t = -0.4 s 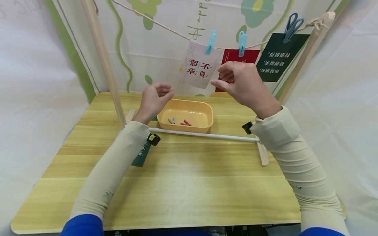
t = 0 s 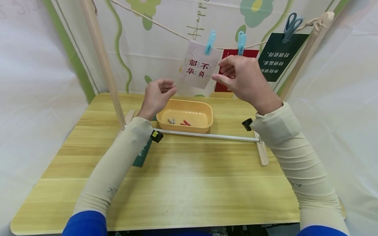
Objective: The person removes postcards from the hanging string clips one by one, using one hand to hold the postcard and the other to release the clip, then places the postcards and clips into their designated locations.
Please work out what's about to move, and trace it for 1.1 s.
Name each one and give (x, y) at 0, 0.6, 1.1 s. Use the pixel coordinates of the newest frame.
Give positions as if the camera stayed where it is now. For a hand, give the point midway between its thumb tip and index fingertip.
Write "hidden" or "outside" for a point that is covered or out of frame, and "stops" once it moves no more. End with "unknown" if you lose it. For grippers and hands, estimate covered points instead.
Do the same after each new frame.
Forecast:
left hand: (175, 85) (179, 79) (180, 80)
right hand: (217, 73) (218, 58) (219, 45)

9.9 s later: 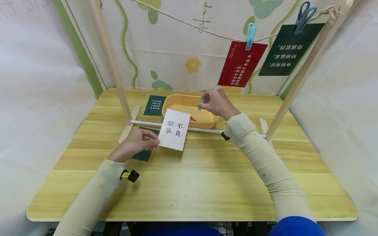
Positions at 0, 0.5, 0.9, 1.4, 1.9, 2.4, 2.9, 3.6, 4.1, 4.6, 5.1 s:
white postcard with red characters: (174, 130) (172, 141) (170, 146) stops
light blue clothespin: (201, 104) (201, 105) (199, 108) (198, 114) (197, 115) (198, 117) (205, 120) stops
left hand: (158, 142) (155, 153) (154, 156) (151, 158) (151, 160) (151, 158) (155, 153) (160, 143) (166, 135) (172, 124) (186, 106)
right hand: (200, 104) (200, 107) (198, 110) (197, 115) (199, 117) (199, 112) (199, 107) (203, 106) (210, 108) (222, 110) (237, 102)

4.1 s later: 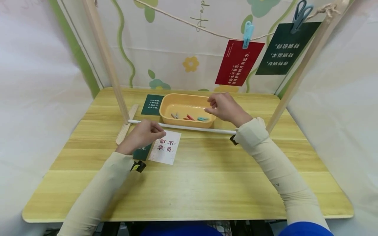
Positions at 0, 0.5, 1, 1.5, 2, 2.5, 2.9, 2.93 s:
left hand: (164, 134) (170, 124) (183, 105) (200, 79) (214, 53) (232, 33) (242, 24) unknown
right hand: (207, 107) (220, 109) (234, 101) (240, 93) (242, 89) (242, 86) (240, 85) unknown

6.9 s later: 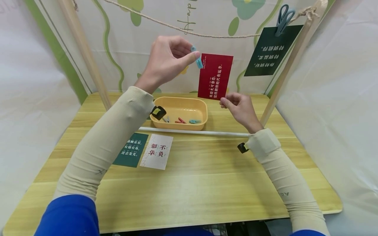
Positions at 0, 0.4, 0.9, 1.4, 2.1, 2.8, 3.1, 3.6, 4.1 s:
red postcard: (215, 77) (213, 83) (210, 91) (207, 99) (205, 110) (203, 119) (203, 124) (202, 133) (199, 141)
light blue clothespin: (197, 58) (190, 67) (185, 74) (180, 83) (173, 94) (172, 109) (172, 113) (172, 116) (177, 114)
left hand: (197, 52) (190, 62) (184, 69) (180, 79) (173, 92) (172, 107) (173, 110) (172, 113) (172, 110)
right hand: (222, 99) (221, 105) (218, 112) (217, 118) (216, 125) (215, 132) (216, 137) (216, 145) (215, 152)

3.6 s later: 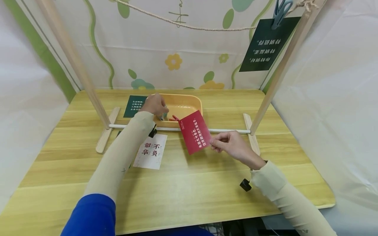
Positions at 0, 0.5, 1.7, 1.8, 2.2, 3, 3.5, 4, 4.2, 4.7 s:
red postcard: (196, 132) (193, 140) (188, 153) stops
left hand: (165, 111) (166, 108) (168, 103) (169, 103) (172, 102) (183, 95) (190, 87) (196, 79) (199, 75) (214, 63)
right hand: (210, 144) (209, 151) (206, 164) (207, 164) (208, 161) (221, 125) (238, 102) (244, 92) (246, 88) (250, 78)

